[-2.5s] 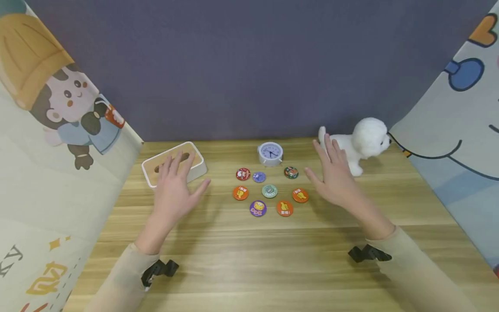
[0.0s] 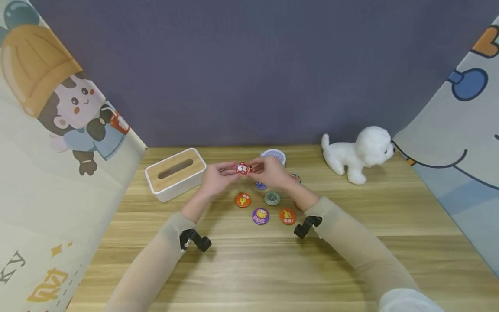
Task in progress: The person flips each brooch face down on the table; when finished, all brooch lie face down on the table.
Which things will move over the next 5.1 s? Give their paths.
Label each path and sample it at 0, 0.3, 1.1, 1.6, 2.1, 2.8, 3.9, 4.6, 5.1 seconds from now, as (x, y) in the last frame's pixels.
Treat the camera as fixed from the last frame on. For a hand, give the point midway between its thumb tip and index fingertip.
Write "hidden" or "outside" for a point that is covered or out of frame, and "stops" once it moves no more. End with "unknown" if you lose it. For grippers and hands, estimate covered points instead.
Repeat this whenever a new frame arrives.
red cartoon brooch: (243, 169) (244, 167) (244, 166) (244, 166) (246, 164) (245, 169) (243, 176) (243, 180) (243, 182)
left hand: (241, 170) (242, 169) (242, 168) (239, 164) (243, 164) (244, 171) (245, 179) (244, 184) (243, 184)
right hand: (248, 171) (248, 168) (250, 165) (251, 165) (252, 165) (251, 175) (249, 182) stops

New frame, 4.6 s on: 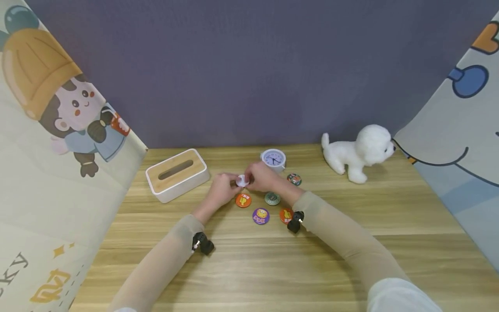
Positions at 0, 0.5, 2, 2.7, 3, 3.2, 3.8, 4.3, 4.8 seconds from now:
orange brooch with yellow figure: (243, 200) (243, 200) (239, 183) (241, 180) (241, 176) (242, 177) (242, 183) (242, 189) (243, 195)
left hand: (244, 184) (243, 184) (235, 184) (236, 178) (238, 177) (239, 178) (242, 188) (243, 194) (245, 199)
right hand: (249, 185) (249, 185) (245, 183) (248, 179) (248, 178) (248, 179) (248, 189) (248, 193) (249, 201)

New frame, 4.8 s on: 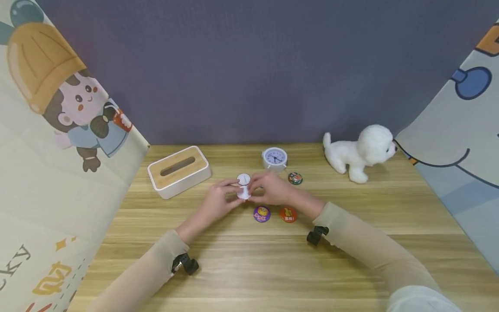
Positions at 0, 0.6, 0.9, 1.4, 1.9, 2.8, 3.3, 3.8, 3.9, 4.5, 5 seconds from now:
purple brooch with yellow face: (262, 214) (262, 214) (262, 214) (262, 214) (262, 214) (260, 208) (262, 195) (263, 190) (263, 189) (262, 197) (263, 202)
left hand: (246, 196) (247, 201) (245, 203) (244, 203) (259, 221) (258, 209) (259, 197) (260, 194) (259, 193) (261, 202) (262, 209)
right hand: (250, 199) (251, 204) (250, 206) (254, 202) (268, 214) (267, 208) (270, 195) (270, 192) (268, 192) (269, 202) (269, 210)

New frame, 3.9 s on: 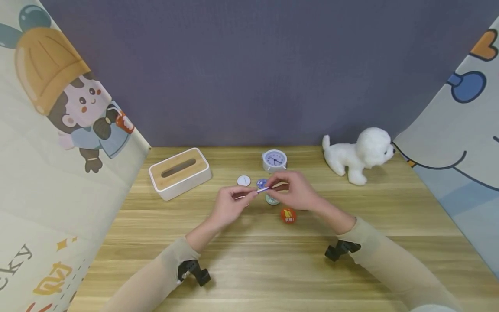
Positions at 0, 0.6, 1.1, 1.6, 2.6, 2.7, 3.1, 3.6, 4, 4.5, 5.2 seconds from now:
purple brooch with yellow face: (263, 190) (262, 198) (263, 203) (263, 211) (262, 217) stops
small blue brooch: (263, 184) (263, 184) (263, 184) (263, 184) (263, 184) (263, 184) (263, 184) (263, 184) (264, 185) (264, 185) (266, 173)
left hand: (259, 194) (260, 203) (262, 210) (263, 218) (263, 217) (261, 206) (261, 180) (264, 184) (266, 186) (265, 185) (264, 171)
right hand: (268, 193) (268, 203) (269, 210) (269, 219) (270, 211) (272, 199) (274, 180) (272, 185) (268, 187) (269, 184) (271, 173)

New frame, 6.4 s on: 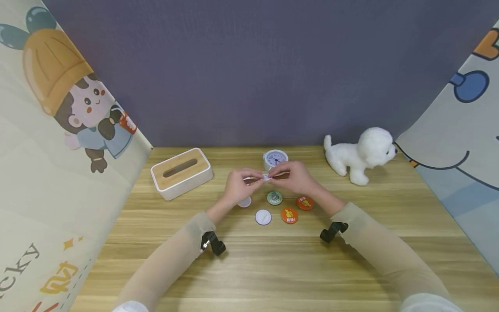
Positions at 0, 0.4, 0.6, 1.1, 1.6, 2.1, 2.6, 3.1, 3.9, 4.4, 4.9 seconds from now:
small blue brooch: (267, 177) (267, 180) (267, 181) (268, 185) stops
pale green brooch: (274, 198) (274, 198) (274, 198) (274, 198) (274, 198) (274, 198) (274, 198) (273, 198) (275, 191) (274, 184) (276, 184)
left hand: (266, 180) (267, 186) (268, 187) (270, 190) (271, 191) (270, 189) (268, 193) (273, 201) (274, 190) stops
right hand: (270, 180) (272, 186) (271, 186) (273, 190) (273, 192) (272, 189) (275, 189) (276, 199) (280, 190) (281, 186) (280, 190)

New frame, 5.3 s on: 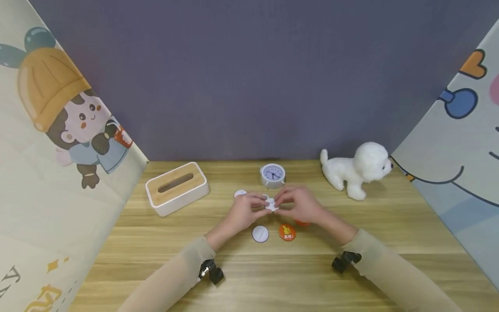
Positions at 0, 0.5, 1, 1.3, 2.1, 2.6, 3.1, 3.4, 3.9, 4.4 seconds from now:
dark multicolored brooch: (293, 192) (293, 192) (293, 192) (293, 192) (294, 197) (292, 190) (292, 185) (292, 184) (294, 182) (291, 189)
left hand: (273, 210) (273, 217) (274, 218) (283, 203) (291, 201) (290, 192) (291, 186) (291, 186) (293, 184) (292, 193)
right hand: (277, 212) (277, 219) (278, 217) (297, 191) (300, 196) (298, 190) (296, 187) (297, 186) (300, 183) (298, 194)

